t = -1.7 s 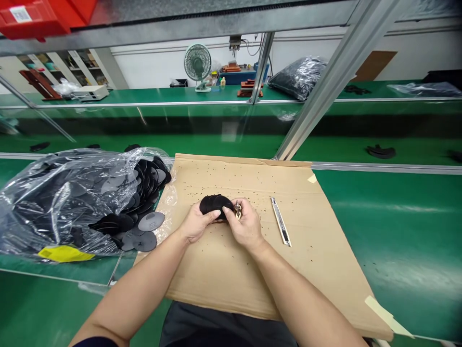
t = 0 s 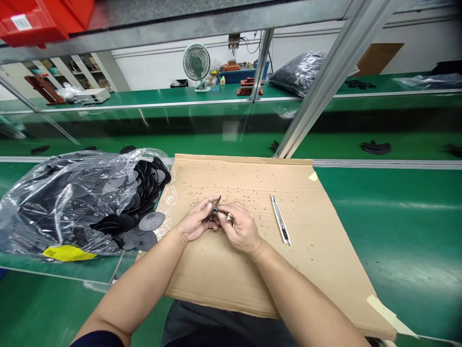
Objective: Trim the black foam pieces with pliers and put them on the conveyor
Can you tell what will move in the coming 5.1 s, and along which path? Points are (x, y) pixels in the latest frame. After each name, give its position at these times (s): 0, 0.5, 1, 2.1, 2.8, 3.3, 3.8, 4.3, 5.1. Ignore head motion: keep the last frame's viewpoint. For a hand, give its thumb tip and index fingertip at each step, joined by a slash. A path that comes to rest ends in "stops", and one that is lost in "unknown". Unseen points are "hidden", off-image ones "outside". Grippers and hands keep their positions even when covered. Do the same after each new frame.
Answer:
metal pliers: (230, 219) (228, 218) (243, 208) (251, 206) (224, 212) (223, 214) (222, 214) (225, 215) (218, 218)
curved black foam piece: (214, 209) (214, 205) (188, 143) hidden (171, 150) stops
curved black foam piece: (274, 147) (274, 147) (274, 147) (257, 145) (199, 206) (199, 208) (199, 208) (212, 196) (204, 207)
black foam oval pad: (215, 206) (214, 202) (189, 142) hidden hidden hidden hidden hidden hidden
left hand: (213, 204)/(219, 199) (213, 205)/(215, 197) (191, 149)/(191, 140) (250, 143)/(249, 144) (199, 188)/(200, 190) (201, 190)/(201, 192) (201, 190)/(200, 194) (212, 201)/(206, 191) (207, 199)/(210, 195)
right hand: (221, 214)/(215, 210) (222, 213)/(215, 209) (233, 203)/(231, 200) (241, 198)/(251, 193) (219, 214)/(219, 201) (220, 216)/(216, 205) (227, 218)/(216, 213) (220, 218)/(216, 212) (217, 221)/(213, 207)

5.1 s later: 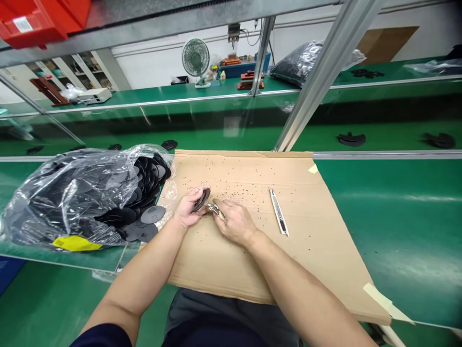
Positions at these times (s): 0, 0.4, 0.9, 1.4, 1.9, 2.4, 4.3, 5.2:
metal pliers: (217, 210) (215, 211) (215, 212) (216, 212) (216, 213) (216, 212) (155, 204) (225, 188)
curved black foam piece: (202, 200) (203, 202) (204, 203) (204, 203) (205, 203) (206, 202) hidden (188, 190)
left hand: (205, 192)/(208, 188) (208, 193)/(211, 190) (209, 195)/(211, 191) (209, 194)/(212, 192) (210, 194)/(213, 192) (211, 194)/(213, 192) (142, 189)/(171, 159) (207, 187)/(215, 185)
right hand: (216, 213)/(212, 200) (216, 214)/(212, 205) (218, 216)/(215, 210) (220, 217)/(216, 214) (220, 217)/(217, 213) (220, 218)/(217, 215) (157, 206)/(157, 206) (227, 191)/(233, 189)

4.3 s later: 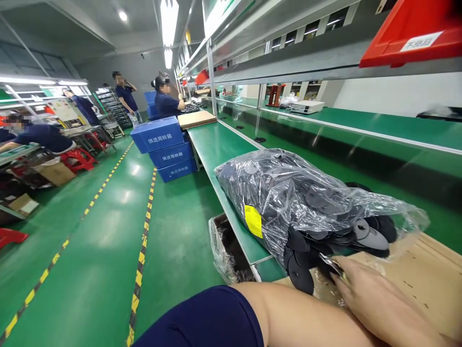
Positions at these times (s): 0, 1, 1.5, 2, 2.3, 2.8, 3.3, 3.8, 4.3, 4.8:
metal pliers: (332, 266) outside hidden hidden hidden hidden hidden hidden hidden hidden
curved black foam piece: hidden (415, 331) (417, 339) (406, 326) (409, 330) outside outside outside outside outside
left hand: (372, 261)/outside outside outside outside outside outside outside outside outside outside

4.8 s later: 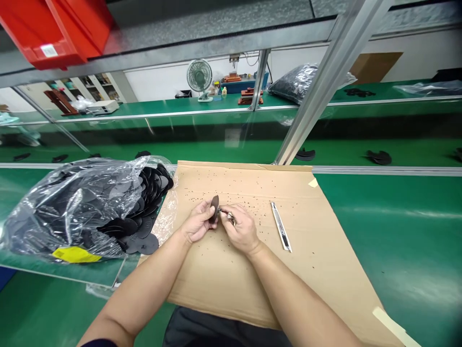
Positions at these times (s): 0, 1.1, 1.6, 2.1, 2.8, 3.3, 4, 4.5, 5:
metal pliers: (232, 219) (267, 207) (268, 209) (239, 206) (222, 214) (223, 214) (228, 211) (220, 217) (216, 222)
curved black foam piece: (214, 209) (189, 156) stops
curved black foam piece: (305, 154) hidden (280, 138) (201, 193) (196, 211) (197, 210) (201, 206) (201, 212) (207, 217)
left hand: (216, 208)/(217, 200) (287, 150)/(283, 147) (280, 145)/(277, 132) (202, 180)/(200, 178) (203, 206)/(203, 195) (203, 206)/(203, 195) (202, 201)/(200, 193) (203, 199)/(205, 197) (208, 204)/(211, 201)
right hand: (225, 212)/(220, 209) (263, 198)/(256, 202) (260, 198)/(261, 198) (229, 204)/(237, 190) (219, 216)/(220, 204) (226, 216)/(220, 205) (226, 214)/(222, 205) (219, 222)/(215, 211) (217, 225)/(213, 216)

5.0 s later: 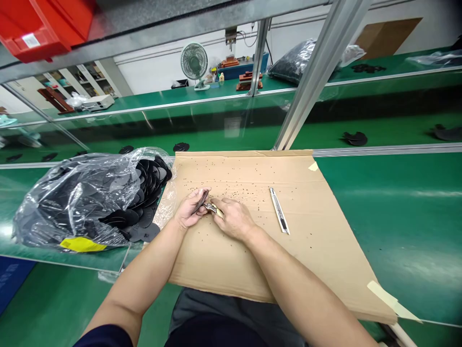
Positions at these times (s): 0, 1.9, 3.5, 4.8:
metal pliers: (214, 209) (142, 224) hidden (225, 193)
curved black foam piece: (201, 201) (196, 185) (200, 189) (196, 193)
black foam oval pad: hidden (137, 233) hidden (212, 192)
right hand: (215, 212)/(211, 204) (144, 226)/(145, 225) unknown

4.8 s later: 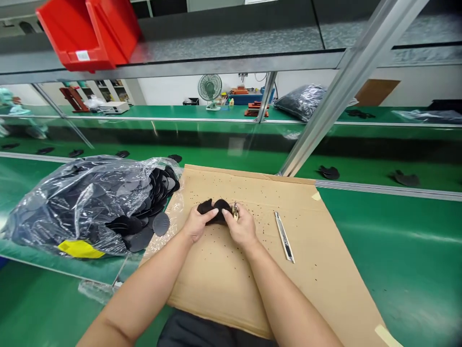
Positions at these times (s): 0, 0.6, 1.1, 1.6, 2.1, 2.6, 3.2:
left hand: (219, 210)/(217, 204) (222, 215)/(220, 206) (220, 216)/(218, 206) (222, 227)/(218, 208) (220, 226)/(218, 209) (223, 220)/(221, 207) (215, 209)/(218, 203)
right hand: (225, 210)/(227, 211) (224, 212)/(227, 212) (219, 216)/(226, 218) (219, 220)/(231, 224) (218, 219)/(229, 224) (219, 215)/(230, 224) (222, 215)/(218, 209)

